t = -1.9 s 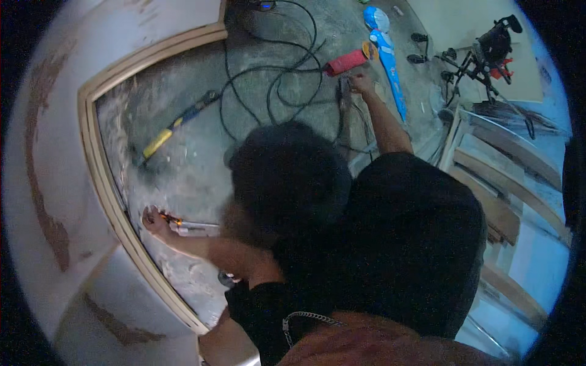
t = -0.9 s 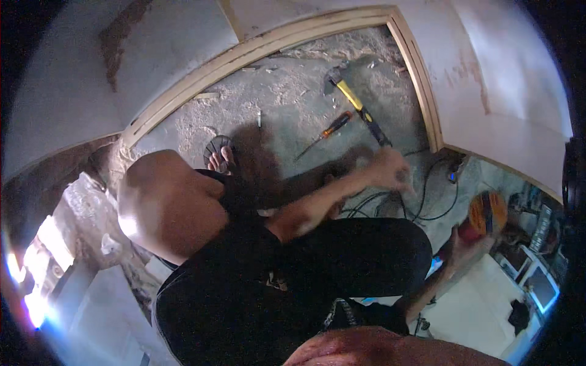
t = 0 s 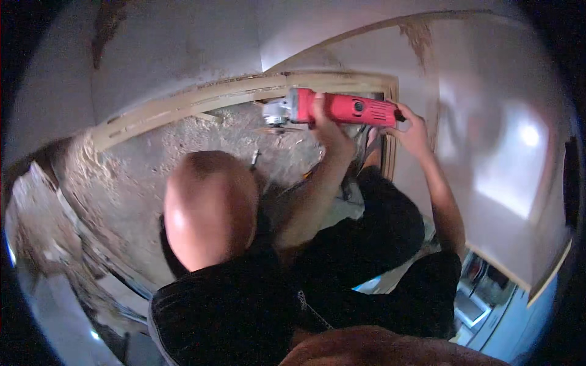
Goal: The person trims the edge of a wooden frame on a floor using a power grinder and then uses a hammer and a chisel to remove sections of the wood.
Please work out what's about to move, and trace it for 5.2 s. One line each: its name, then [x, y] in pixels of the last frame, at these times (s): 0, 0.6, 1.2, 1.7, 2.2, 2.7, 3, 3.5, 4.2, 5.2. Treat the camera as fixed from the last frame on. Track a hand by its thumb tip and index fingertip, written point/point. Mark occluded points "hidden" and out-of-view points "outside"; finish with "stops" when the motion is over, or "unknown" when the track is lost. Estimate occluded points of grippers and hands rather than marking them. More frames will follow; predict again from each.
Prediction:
red angle grinder: [331, 109] [320, 100] [326, 116] [343, 109] [351, 91] [352, 61] [347, 47] [334, 46] [321, 49] [319, 47]
left hand: [315, 97]/[321, 93] [297, 105]/[298, 92] [294, 124]/[298, 107] [336, 102]/[339, 95] [346, 84]/[343, 80] [355, 57]/[345, 52] [377, 54]/[347, 49] [375, 47]/[367, 54] [365, 45]/[362, 48] [358, 43]/[356, 46]
right hand: [386, 128]/[393, 104] [376, 96]/[373, 87] [380, 111]/[381, 97] [398, 112]/[397, 103] [402, 111]/[392, 76] [350, 71]/[337, 66] [346, 58]/[335, 54] [332, 61]/[320, 54] [321, 63]/[295, 41] [318, 61]/[291, 38]

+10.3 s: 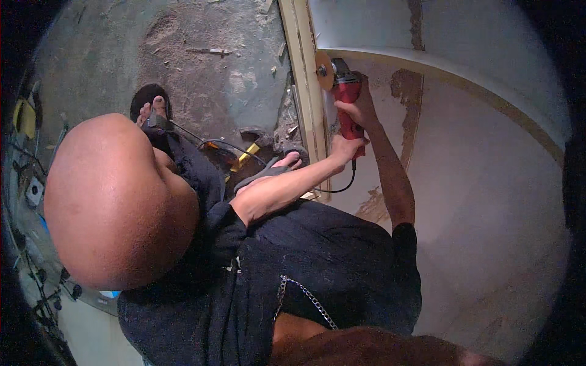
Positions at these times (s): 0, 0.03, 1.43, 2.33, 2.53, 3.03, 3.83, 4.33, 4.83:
red angle grinder: [347, 102] [347, 101] [347, 103] [352, 124] [349, 122] [351, 122] [355, 227] [296, 262] [235, 237]
left hand: [366, 141]/[360, 139] [365, 141]/[360, 139] [365, 142]/[361, 142] [363, 168]/[357, 164] [361, 163]/[356, 158] [360, 168]/[354, 158] [329, 229]/[341, 212] [266, 255]/[285, 251] [220, 242]/[219, 241]
right hand: [336, 103]/[353, 76] [336, 103]/[353, 75] [336, 105]/[353, 76] [340, 130]/[364, 101] [338, 125]/[361, 96] [339, 122]/[363, 95] [373, 220]/[375, 218] [330, 259]/[329, 255] [259, 230]/[264, 213]

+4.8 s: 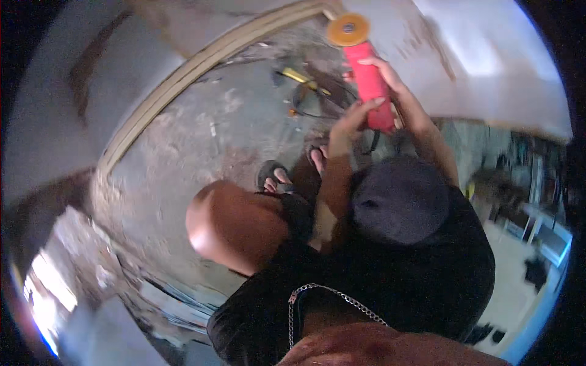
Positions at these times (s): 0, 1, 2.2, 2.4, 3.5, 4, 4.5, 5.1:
red angle grinder: [366, 78] [426, 199] hidden hidden hidden hidden hidden hidden
claw hammer with yellow and black handle: [299, 79] [299, 79] [305, 56] [321, 22] [253, 38] [197, 43] [190, 48] [134, 97]
chisel with orange and black handle: [296, 106] [296, 106] [284, 97] [238, 65] [130, 106] [123, 114] [123, 110] [130, 109]
left hand: [369, 92]/[375, 95] [354, 122]/[351, 124] [297, 104]/[281, 101] [240, 70]/[242, 71] [127, 101]/[129, 101] [117, 109]/[125, 107] [118, 103]/[126, 104] [127, 101]/[132, 105]
right hand: [353, 55]/[339, 53] [404, 186]/[410, 191] [308, 62]/[312, 55] [318, 29]/[326, 29] [257, 48]/[258, 43] [199, 50]/[210, 54] [194, 52]/[200, 56] [82, 114]/[85, 107]

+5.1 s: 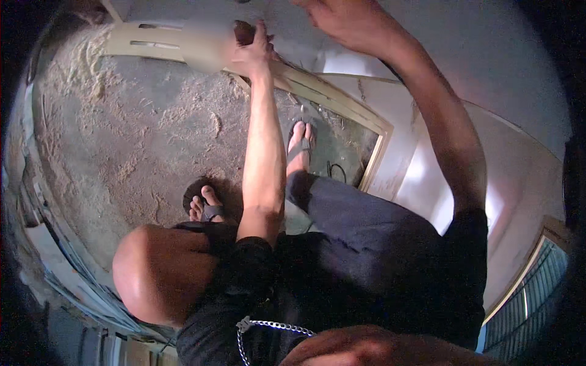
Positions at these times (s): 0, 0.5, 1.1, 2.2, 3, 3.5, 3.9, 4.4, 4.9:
claw hammer with yellow and black handle: [301, 65] [221, 21] [183, 29] [254, 31] [218, 22] [254, 37] [233, 30] [235, 28] [239, 24]
chisel with orange and black handle: [249, 35] [246, 38] [246, 41] [284, 55] [277, 54] stops
left hand: [257, 23]/[251, 30] [259, 26]/[256, 32] [262, 28]/[260, 34] [298, 50]/[288, 52] [294, 47]/[287, 51] [294, 46]/[284, 47] [293, 44]/[281, 46] [293, 45]/[282, 46] [299, 48]/[290, 52]
right hand: outside [248, 2]/outside [226, 20]/[227, 15] [275, 36]/[280, 24] [258, 30]/[261, 23] [281, 44]/[270, 31] [272, 46]/[268, 35] [278, 42]/[270, 28] [279, 33]/[276, 24]

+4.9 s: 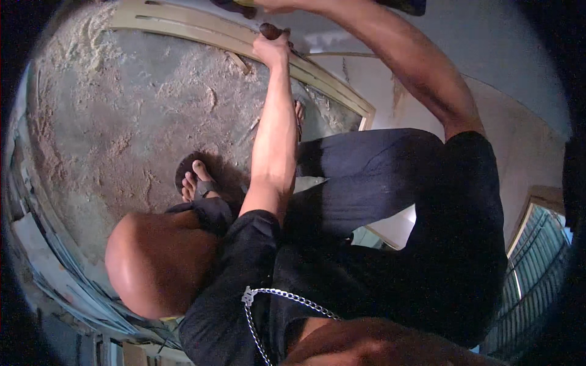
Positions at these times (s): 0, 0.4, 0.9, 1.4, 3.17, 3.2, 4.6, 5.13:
claw hammer with yellow and black handle: [244, 5] [248, 3] [317, 3] [361, 17] [376, 164] [378, 160] [350, 193] [343, 208]
chisel with orange and black handle: [273, 34] [276, 34] [290, 37] [301, 42] [272, 48] [271, 47] [363, 180] [358, 176]
left hand: [291, 32]/[283, 36] [294, 34]/[282, 36] [306, 41]/[305, 36] [315, 48]/[314, 41] [253, 36]/[274, 34] [252, 35]/[272, 33] [362, 188]/[363, 182] [356, 182]/[361, 176]
right hand: [280, 14]/[276, 6] [276, 11]/[268, 5] [342, 20]/[338, 10] [372, 35]/[371, 28] [373, 173]/[371, 173] [374, 168]/[373, 168] [350, 191]/[344, 188] [343, 206]/[338, 205]

